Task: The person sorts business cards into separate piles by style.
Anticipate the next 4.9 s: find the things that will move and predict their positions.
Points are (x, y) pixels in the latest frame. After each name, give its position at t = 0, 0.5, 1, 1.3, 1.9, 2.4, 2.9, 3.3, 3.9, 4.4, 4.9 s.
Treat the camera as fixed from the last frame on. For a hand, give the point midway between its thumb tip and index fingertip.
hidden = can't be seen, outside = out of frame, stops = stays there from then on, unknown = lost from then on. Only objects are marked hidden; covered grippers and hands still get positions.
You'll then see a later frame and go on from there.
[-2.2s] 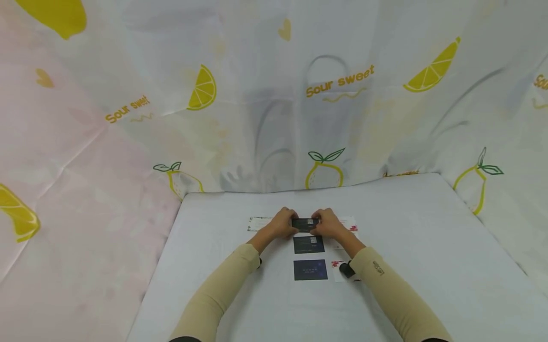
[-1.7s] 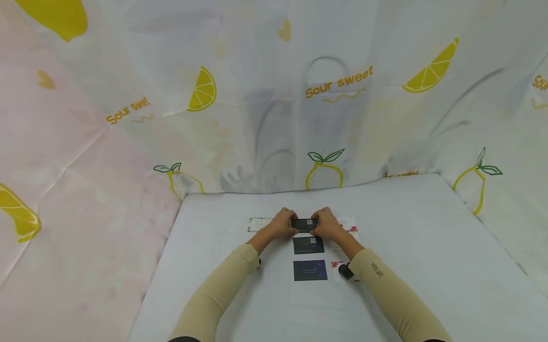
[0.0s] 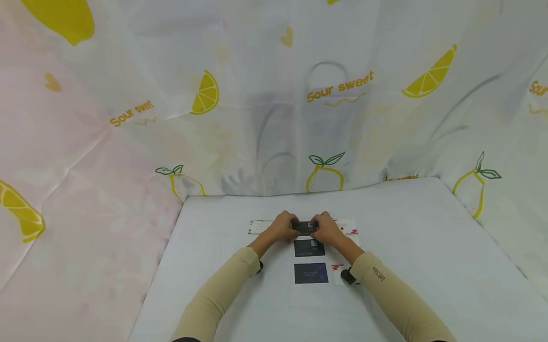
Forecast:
left hand: (294, 230) (297, 229) (289, 234) (287, 238) (292, 247) stops
right hand: (306, 230) (304, 232) (311, 233) (313, 239) (313, 245) (311, 247) (310, 248) (310, 248) (310, 247) (310, 241) (310, 239)

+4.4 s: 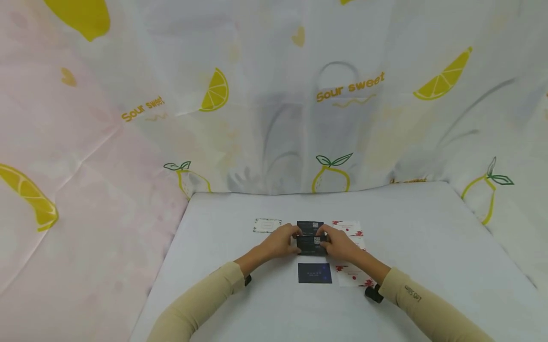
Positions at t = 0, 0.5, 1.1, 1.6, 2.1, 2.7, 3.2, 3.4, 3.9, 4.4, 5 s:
black business card with QR code: (312, 245) (312, 244) (312, 242) (311, 241) (312, 238) (313, 231) (312, 227) stops
left hand: (297, 245) (298, 245) (298, 242) (299, 241) (299, 241) (298, 235) (298, 227) (298, 225) (298, 223) (298, 227) (297, 229)
right hand: (315, 241) (315, 239) (313, 242) (313, 244) (313, 244) (315, 236) (314, 228) (314, 225) (313, 224) (313, 227) (314, 229)

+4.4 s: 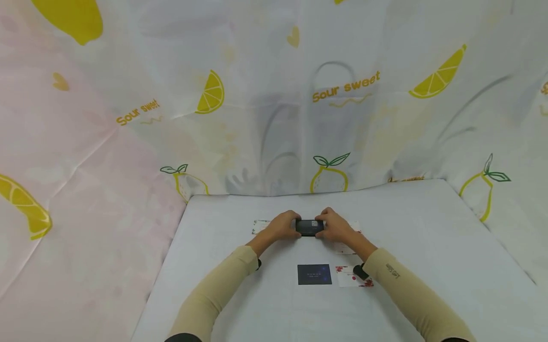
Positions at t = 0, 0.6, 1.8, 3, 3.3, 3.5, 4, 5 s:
left hand: (296, 228) (296, 230) (296, 230) (296, 230) (297, 230) (299, 231) (295, 230) (296, 248)
right hand: (312, 228) (313, 230) (313, 231) (313, 231) (312, 229) (312, 229) (314, 227) (324, 247)

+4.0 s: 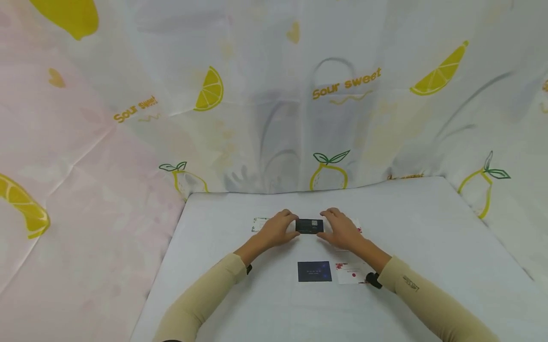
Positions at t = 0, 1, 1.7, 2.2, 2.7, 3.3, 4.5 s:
left hand: (295, 227) (296, 245) (301, 264) (302, 270) (299, 272) (298, 271) (299, 265)
right hand: (314, 225) (324, 245) (318, 263) (315, 269) (316, 272) (316, 271) (316, 259)

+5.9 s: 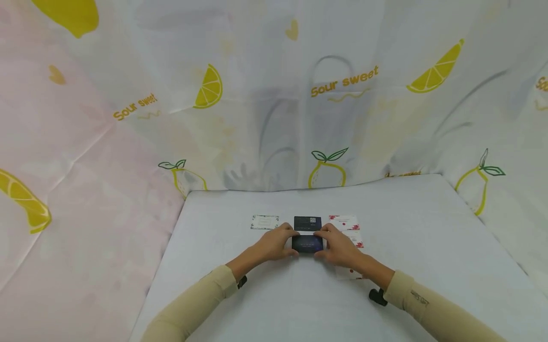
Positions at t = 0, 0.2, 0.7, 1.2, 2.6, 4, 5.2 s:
dark blue business card: (307, 244) (308, 240) (307, 228) (308, 222) stops
left hand: (295, 245) (294, 241) (295, 229) (296, 223) (296, 224) (294, 225) (300, 237)
right hand: (310, 245) (309, 241) (309, 229) (309, 223) (310, 225) (311, 224) (325, 228)

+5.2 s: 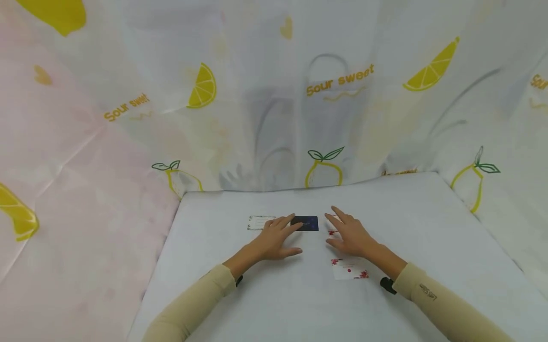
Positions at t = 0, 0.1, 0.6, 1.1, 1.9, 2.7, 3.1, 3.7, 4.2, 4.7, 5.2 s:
white card with red flowers: (337, 222) (337, 222) (337, 222) (337, 222) (348, 222) stops
left hand: (297, 238) (297, 238) (313, 236) (325, 224) stops
right hand: (322, 228) (327, 231) (344, 235) (352, 221) (346, 221) stops

